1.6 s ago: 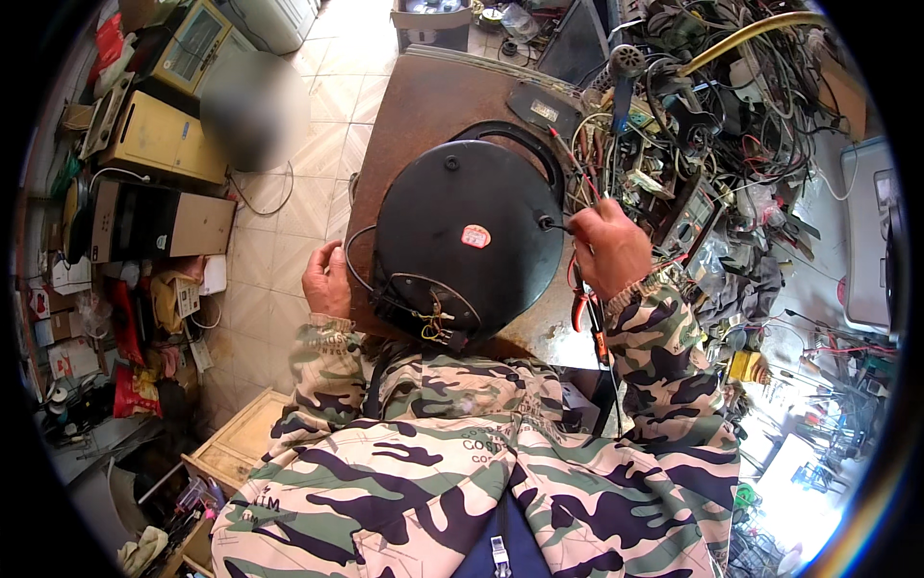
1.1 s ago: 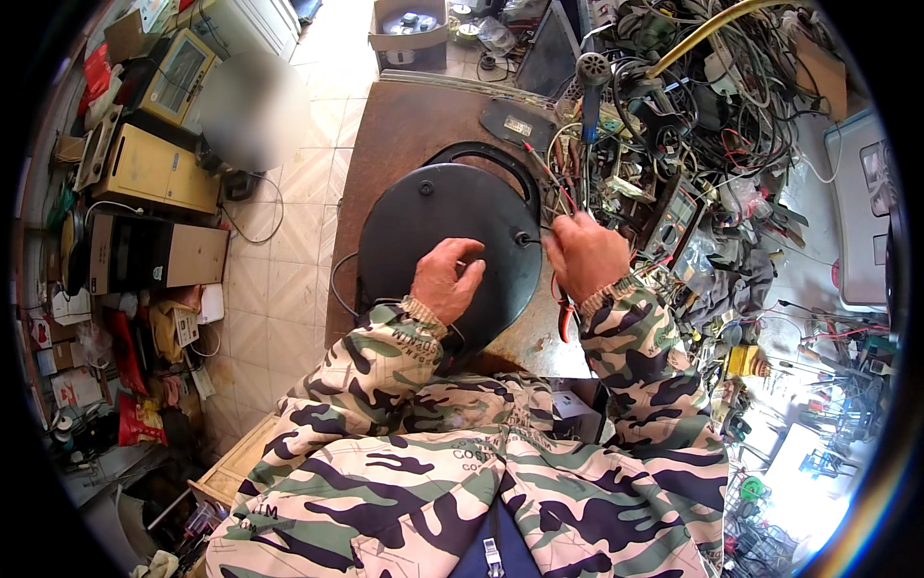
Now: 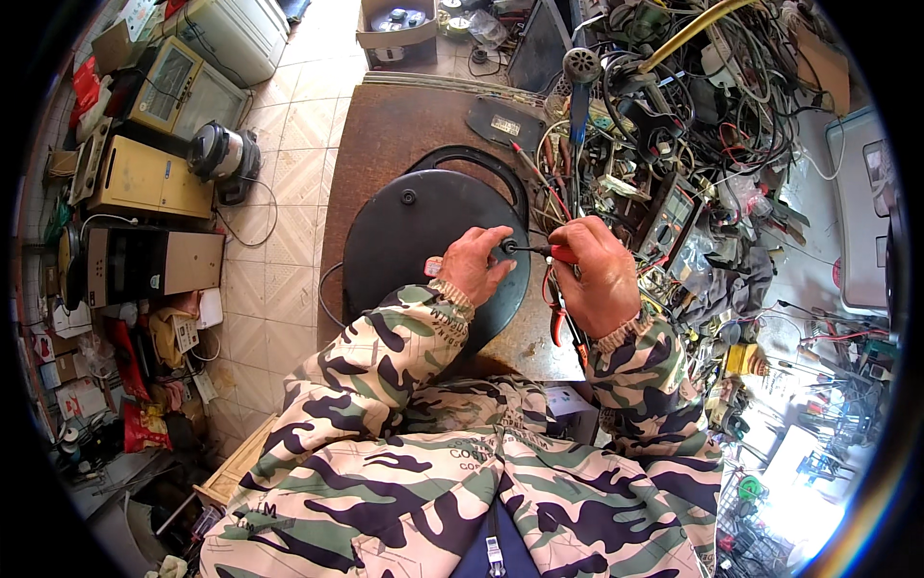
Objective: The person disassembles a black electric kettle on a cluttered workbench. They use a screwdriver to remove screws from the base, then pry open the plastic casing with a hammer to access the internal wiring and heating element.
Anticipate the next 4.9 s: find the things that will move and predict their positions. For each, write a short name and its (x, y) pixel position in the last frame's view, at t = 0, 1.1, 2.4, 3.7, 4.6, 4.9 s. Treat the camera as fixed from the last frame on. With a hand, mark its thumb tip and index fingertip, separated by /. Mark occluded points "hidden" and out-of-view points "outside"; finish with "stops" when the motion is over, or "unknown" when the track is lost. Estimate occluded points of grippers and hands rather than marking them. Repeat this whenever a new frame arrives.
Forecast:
red-handled screwdriver: (552, 251) (493, 364) (493, 363) (480, 355) (491, 362) (491, 359)
left hand: (506, 264)/(508, 237) (403, 261)/(417, 260) (436, 274)/(440, 273) (440, 274)/(442, 272) (435, 277)/(440, 275) (414, 287)/(421, 289)
right hand: (561, 258)/(559, 239) (498, 372)/(504, 361) (488, 370)/(500, 376) (490, 374)/(495, 371) (492, 375)/(501, 370) (493, 366)/(509, 356)

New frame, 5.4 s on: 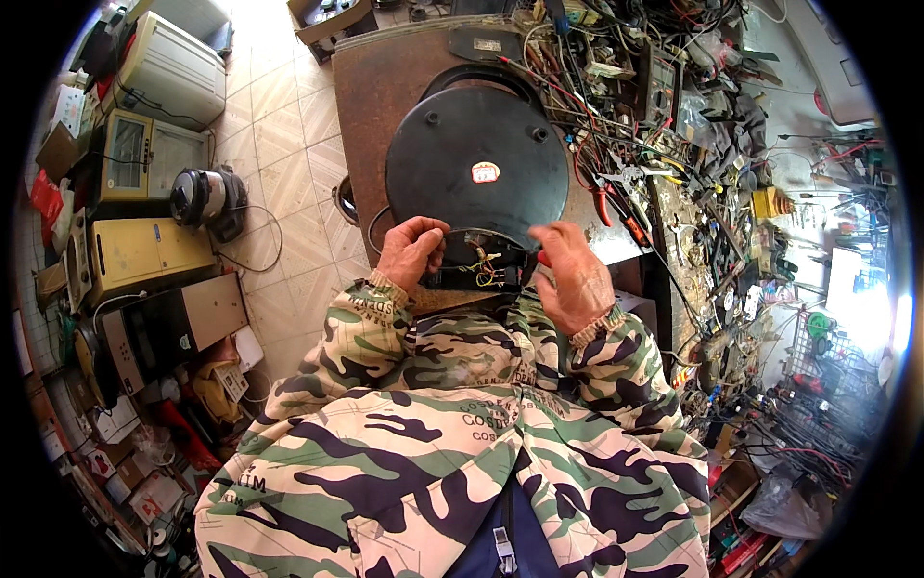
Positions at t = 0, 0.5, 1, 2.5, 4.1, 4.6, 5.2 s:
red-handled screwdriver: (541, 256) (542, 261) (547, 254) (489, 253) (432, 238) (439, 241) (462, 242)
left hand: (439, 228)/(446, 230) (437, 227)/(445, 228) (373, 204)/(384, 201) (412, 216)/(420, 214) (435, 195)/(410, 204) (432, 197)/(403, 204) (397, 220)/(399, 219)
right hand: (539, 267)/(547, 253) (540, 263)/(550, 245) (547, 264)/(555, 250) (497, 262)/(497, 240) (461, 264)/(457, 251) (451, 258)/(452, 252) (477, 260)/(476, 253)

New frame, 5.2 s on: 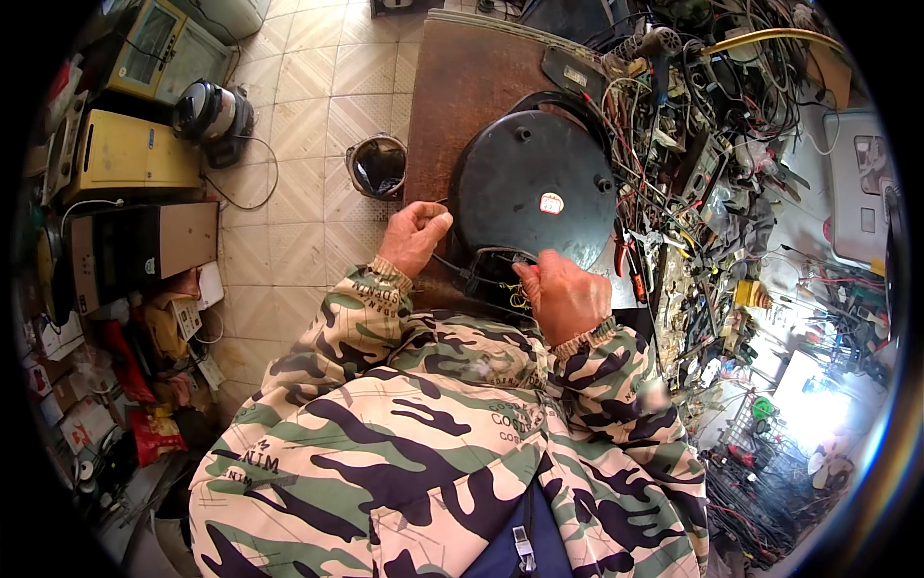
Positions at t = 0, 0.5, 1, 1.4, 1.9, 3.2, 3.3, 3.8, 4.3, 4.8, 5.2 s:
red-handled screwdriver: (520, 262) (520, 268) (520, 265) (529, 266) (528, 269) (575, 286) (597, 294) (588, 301) (585, 299) (587, 289) (588, 291)
left hand: (446, 215)/(443, 212) (450, 234)/(449, 232) (454, 236)/(454, 235) (457, 238)/(457, 236) (465, 241)/(465, 240) (507, 236)/(511, 240) (503, 237)/(508, 238) (507, 257)/(510, 259) stops
right hand: (529, 282)/(530, 276) (521, 279)/(524, 260) (524, 284)/(531, 262) (524, 272)/(534, 263) (527, 273)/(533, 254) (586, 300)/(595, 285) (601, 306)/(612, 293) (593, 310)/(603, 298) (587, 308)/(594, 294) (581, 291)/(594, 275) (589, 300)/(596, 285)

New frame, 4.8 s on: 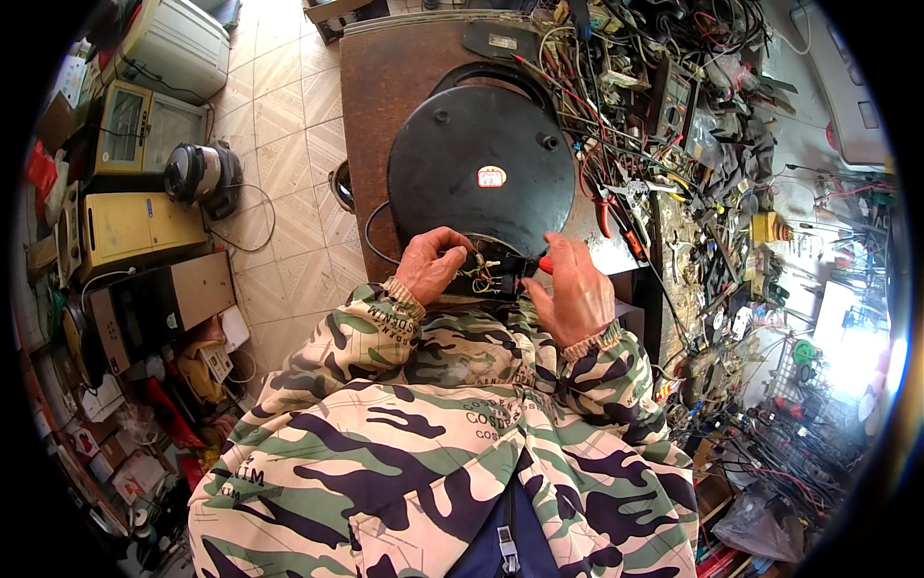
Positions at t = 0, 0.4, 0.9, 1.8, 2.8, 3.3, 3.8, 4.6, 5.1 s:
red-handled screwdriver: (543, 264) (544, 266) (547, 268) (539, 271) (542, 272) (546, 275) (547, 277) (603, 164) (578, 145)
left hand: (462, 252)/(468, 251) (464, 251)/(470, 252) (467, 250)/(471, 251) (468, 247)/(473, 247) (474, 248)/(478, 249) (475, 249)/(479, 249) (481, 254)/(484, 247) (443, 179)/(446, 188) (430, 175)/(439, 180)
right hand: (536, 268)/(547, 247) (548, 276)/(550, 257) (550, 279)/(555, 258) (554, 290)/(547, 271) (553, 286)/(550, 271) (557, 287)/(551, 270) (562, 292)/(559, 277) (606, 170)/(618, 159) (581, 153)/(585, 140)

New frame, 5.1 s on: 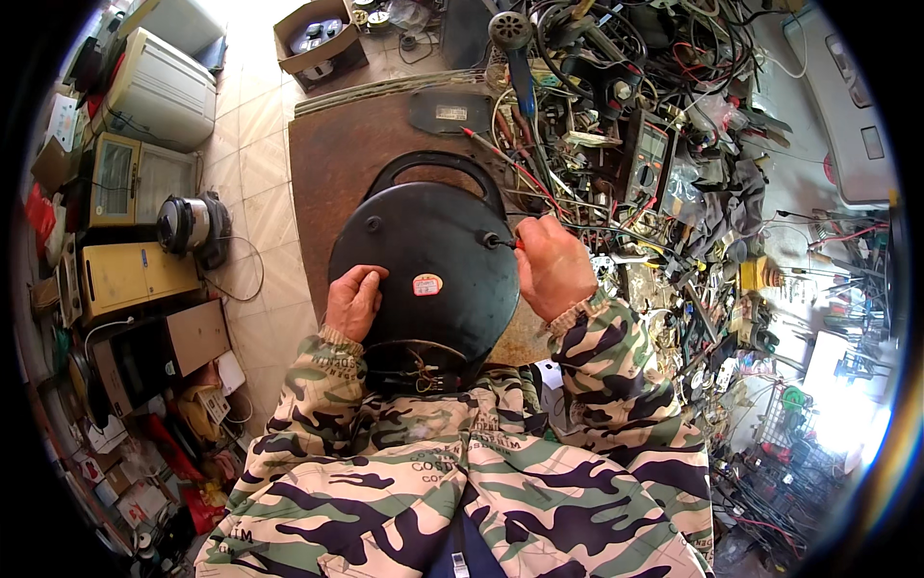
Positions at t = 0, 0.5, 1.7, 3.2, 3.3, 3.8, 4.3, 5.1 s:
red-handled screwdriver: (518, 246) (509, 244) (426, 232) (386, 228) (393, 226) (402, 220) (388, 226) (410, 229)
left hand: (377, 272)/(388, 274) (381, 272)/(391, 275) (382, 274)/(392, 278) (410, 153)/(414, 152) (397, 175)/(399, 177) (394, 208)/(403, 205) stops
right hand: (522, 253)/(525, 239) (525, 249)/(534, 243) (432, 243)/(441, 230) (393, 233)/(408, 233) (398, 228)/(408, 222) (407, 223)/(409, 219) (409, 252)/(409, 244) (414, 234)/(430, 232)

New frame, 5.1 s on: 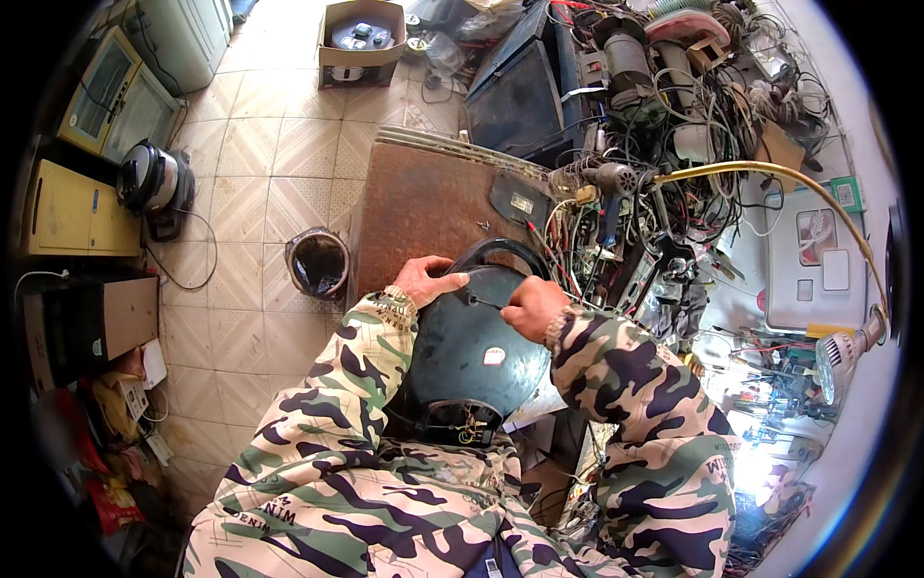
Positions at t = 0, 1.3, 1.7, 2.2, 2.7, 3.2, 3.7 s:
left hand: (467, 279)/(457, 267) (460, 276)/(448, 261) (456, 272)/(444, 257) (440, 264)/(430, 252) (426, 301)/(416, 281) stops
right hand: (509, 315)/(515, 314) (499, 317)/(501, 302) (487, 311)/(497, 297) (503, 308)/(512, 284) (503, 306)/(509, 287) (500, 301)/(513, 292) (511, 310)/(515, 294)

